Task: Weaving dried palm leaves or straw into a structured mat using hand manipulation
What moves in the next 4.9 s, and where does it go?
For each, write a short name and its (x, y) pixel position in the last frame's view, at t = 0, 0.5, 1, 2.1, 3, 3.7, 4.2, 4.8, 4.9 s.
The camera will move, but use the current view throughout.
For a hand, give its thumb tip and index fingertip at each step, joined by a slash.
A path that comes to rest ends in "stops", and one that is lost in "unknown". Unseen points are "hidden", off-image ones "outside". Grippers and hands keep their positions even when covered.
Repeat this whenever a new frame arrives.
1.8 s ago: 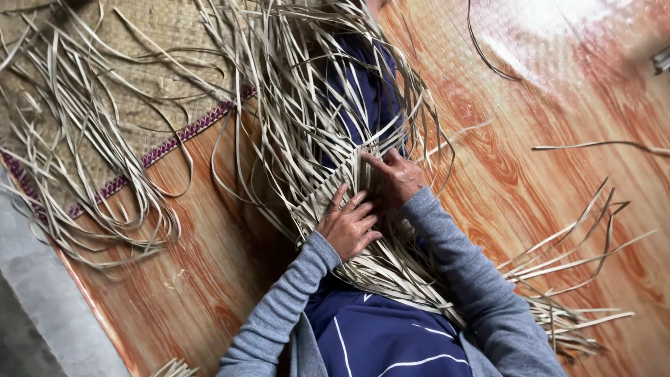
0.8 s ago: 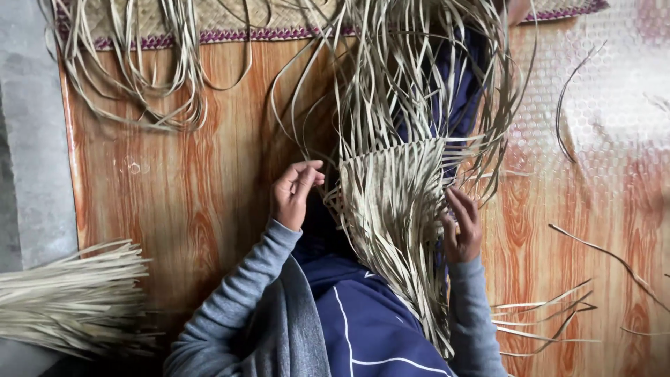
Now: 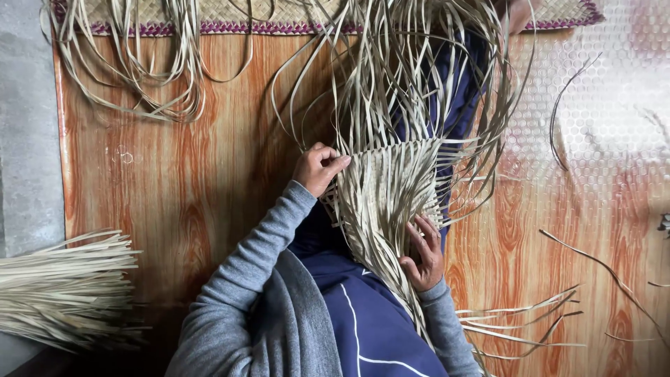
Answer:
partly woven palm leaf mat: (387, 183) (388, 184) (390, 183) (400, 180) (402, 184) (405, 188) (407, 183) (416, 201) (415, 204)
left hand: (349, 159)/(340, 166) (360, 156)/(341, 148) (376, 150)/(337, 97) (399, 139)/(406, 100) (404, 144)/(421, 141) (418, 152)/(432, 145) (378, 172)/(400, 167) (309, 165)/(316, 157) (284, 145)/(287, 138)
right hand: (395, 264)/(406, 224) (396, 262)/(403, 225) (395, 261)/(402, 225) (399, 256)/(406, 222) (399, 256)/(405, 223) (400, 257)/(406, 224) (441, 252)/(441, 223) (351, 242)/(346, 209) (352, 248)/(348, 215)

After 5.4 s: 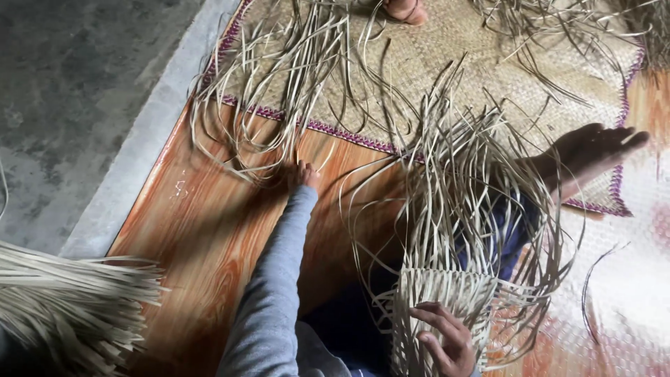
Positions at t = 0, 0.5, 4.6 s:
partly woven palm leaf mat: (448, 295) (443, 331) (443, 331)
long dried palm strip: (304, 147) (374, 245) (426, 360)
left hand: (316, 170)/(311, 169) (390, 306)/(400, 315) unknown
right hand: (417, 334)/(409, 315) (416, 310)/(385, 287) outside

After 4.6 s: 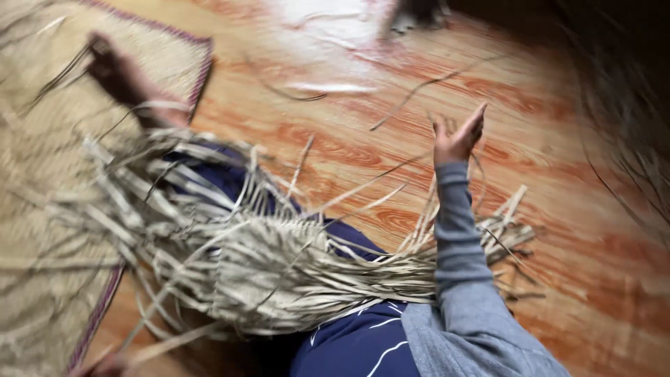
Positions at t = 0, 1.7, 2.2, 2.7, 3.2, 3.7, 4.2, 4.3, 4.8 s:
long dried palm strip: (304, 246) (174, 370) (192, 370) outside outside outside outside stops
right hand: (429, 123)/(470, 107) (229, 178)/(233, 179) (235, 178)/(236, 176) (237, 228)/(238, 224) (228, 256)/(228, 249) (230, 257)/(228, 252) (235, 254)/(231, 251) stops

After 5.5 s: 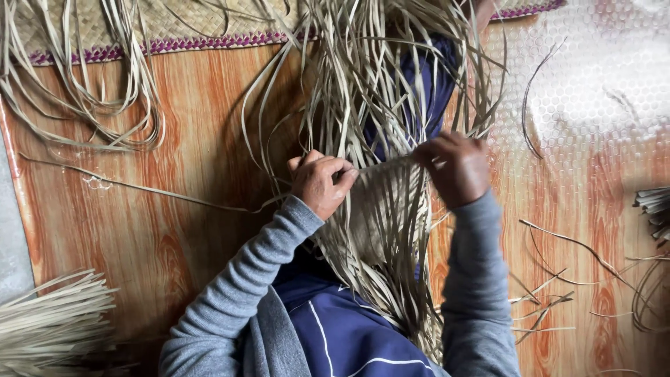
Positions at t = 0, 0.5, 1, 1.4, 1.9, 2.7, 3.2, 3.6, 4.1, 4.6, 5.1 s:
long dried palm strip: (243, 210) (249, 213) (243, 213) (240, 214) (241, 214) (243, 224) (241, 229) (242, 226) (238, 228) stops
thin palm leaf sliver: (403, 159) (551, 114) (546, 193) stops
left hand: (354, 173)/(350, 173) (352, 174)/(345, 179) (354, 168)/(350, 171) (353, 166)/(350, 171) (347, 166)/(351, 166) (357, 167)/(359, 159) (351, 163)/(350, 165) (351, 168)/(355, 166) (358, 161)/(359, 156) stops
right hand: (416, 156)/(420, 155) (651, 92)/(654, 92) (423, 145)/(430, 134) (376, 189)/(383, 154) (366, 163)/(362, 164) (371, 142)/(371, 139) (366, 179)/(368, 182) (366, 142)/(366, 140) (379, 156)/(383, 154) (375, 190)/(377, 188) (377, 183)/(389, 180)

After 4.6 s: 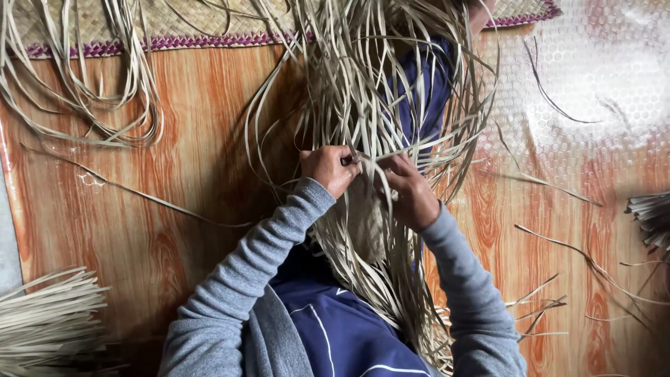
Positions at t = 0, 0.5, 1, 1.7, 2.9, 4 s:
left hand: (357, 164)/(356, 161) (359, 161)/(354, 159) (354, 168)/(355, 163) (352, 171)/(351, 165) (372, 163)/(359, 166) (362, 169)/(357, 163)
right hand: (373, 189)/(374, 187) (373, 183)/(385, 181) (362, 161)/(371, 158) (376, 167)/(382, 154) (371, 181)/(382, 178) (365, 189)/(368, 166)

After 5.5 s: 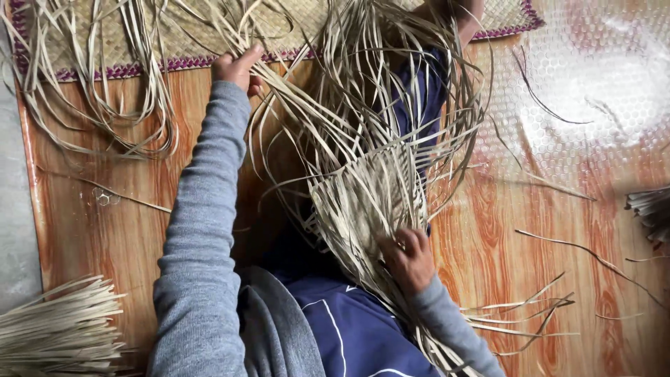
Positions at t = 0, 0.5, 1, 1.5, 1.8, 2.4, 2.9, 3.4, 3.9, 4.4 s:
long dried palm strip: (162, 208) (162, 208) (188, 228) (173, 249) (185, 238) (181, 237) (181, 234) (193, 236) (185, 234) (196, 239)
left hand: (258, 48)/(243, 57) (280, 96)/(269, 95) (316, 173)/(311, 174) (312, 175)/(312, 176) (320, 178)/(319, 176) (324, 175)/(324, 175) (322, 175)/(322, 176) (325, 176)/(325, 178) (318, 179)/(322, 176) (322, 182)/(328, 177)
right hand: (382, 248)/(381, 237) (464, 308)/(465, 308) (359, 174)/(358, 172) (358, 187)/(361, 153) (352, 176)/(335, 158) (343, 179)/(344, 166) (354, 191)/(360, 187) (639, 208)/(664, 165) (330, 181)/(329, 174) (331, 184)/(329, 182)

